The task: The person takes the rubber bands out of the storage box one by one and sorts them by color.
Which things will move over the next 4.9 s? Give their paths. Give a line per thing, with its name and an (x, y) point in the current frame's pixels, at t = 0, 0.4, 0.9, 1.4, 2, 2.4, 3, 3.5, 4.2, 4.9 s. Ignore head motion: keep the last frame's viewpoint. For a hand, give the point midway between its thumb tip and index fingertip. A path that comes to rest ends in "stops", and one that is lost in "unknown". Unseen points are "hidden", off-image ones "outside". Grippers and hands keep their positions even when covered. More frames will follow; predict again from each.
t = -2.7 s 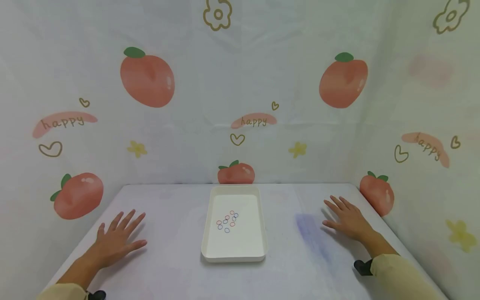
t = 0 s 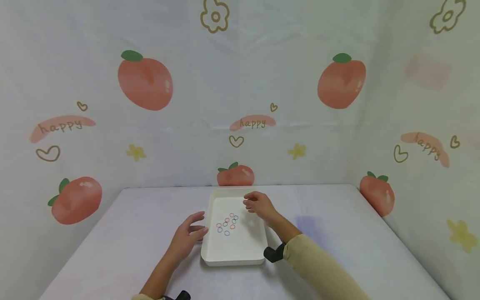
blue rubber band: (235, 217) (235, 217) (235, 217) (236, 218) (236, 218) (240, 211) (256, 210) (266, 210) (269, 210) (269, 208)
right hand: (242, 200) (236, 204) (233, 213) (233, 218) (234, 218) (238, 212) (255, 209) (265, 210) (269, 210) (269, 208)

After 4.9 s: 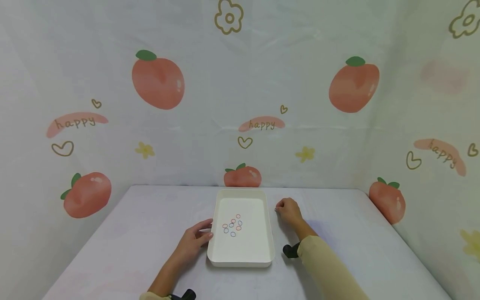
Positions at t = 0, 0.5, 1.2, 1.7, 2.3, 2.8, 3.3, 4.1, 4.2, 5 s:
blue rubber band: (240, 223) (240, 223) (240, 223) (240, 223) (240, 223) (240, 223) (239, 223) (240, 222) (239, 222) (250, 207)
right hand: (276, 210) (276, 209) (268, 203) (255, 199) (238, 207) (237, 220) (236, 223) (237, 222) (237, 220) (247, 208)

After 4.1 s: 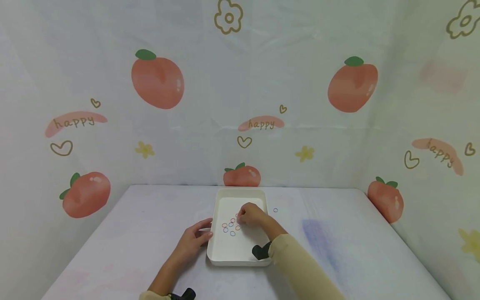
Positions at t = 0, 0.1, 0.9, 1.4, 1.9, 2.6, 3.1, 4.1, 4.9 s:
blue rubber band: (239, 222) (239, 221) (249, 207) (266, 209) (276, 214) (278, 215) (277, 215) hidden hidden
right hand: (237, 222) (237, 220) (246, 208) (264, 208) (275, 214) (278, 215) (277, 215) (267, 207) (244, 210)

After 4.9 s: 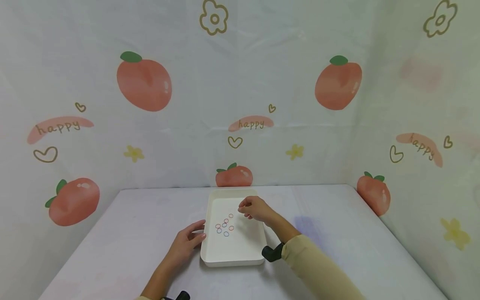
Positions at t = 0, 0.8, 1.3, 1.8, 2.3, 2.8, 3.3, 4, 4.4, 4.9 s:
blue rubber band: (224, 225) (224, 225) (224, 225) (225, 226) (225, 226) (226, 219) (239, 210) (263, 210) (269, 215) (271, 218)
right hand: (236, 210) (225, 221) (221, 225) (222, 228) (223, 228) (224, 218) (236, 209) (260, 210) (267, 215) (269, 218)

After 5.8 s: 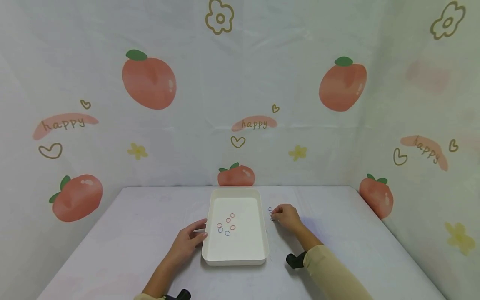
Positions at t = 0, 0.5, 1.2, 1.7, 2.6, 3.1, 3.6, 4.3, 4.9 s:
blue rubber band: (227, 233) (227, 233) (227, 233) (227, 233) (227, 233) (227, 233) (228, 233) (231, 230) (241, 217)
right hand: (271, 218) (270, 209) (254, 202) (239, 207) (226, 224) (226, 234) (226, 236) (229, 230) (238, 218)

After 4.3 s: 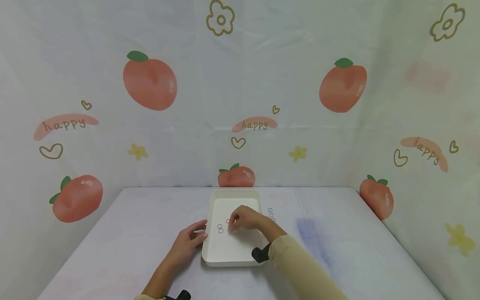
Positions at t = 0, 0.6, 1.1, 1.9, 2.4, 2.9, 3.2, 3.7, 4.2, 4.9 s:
blue rubber band: (231, 231) (241, 218) (260, 219) (274, 224) stops
right hand: (229, 231) (238, 219) (258, 218) (273, 225) (273, 225) (273, 223) (272, 218) (264, 210) (248, 211) (225, 223)

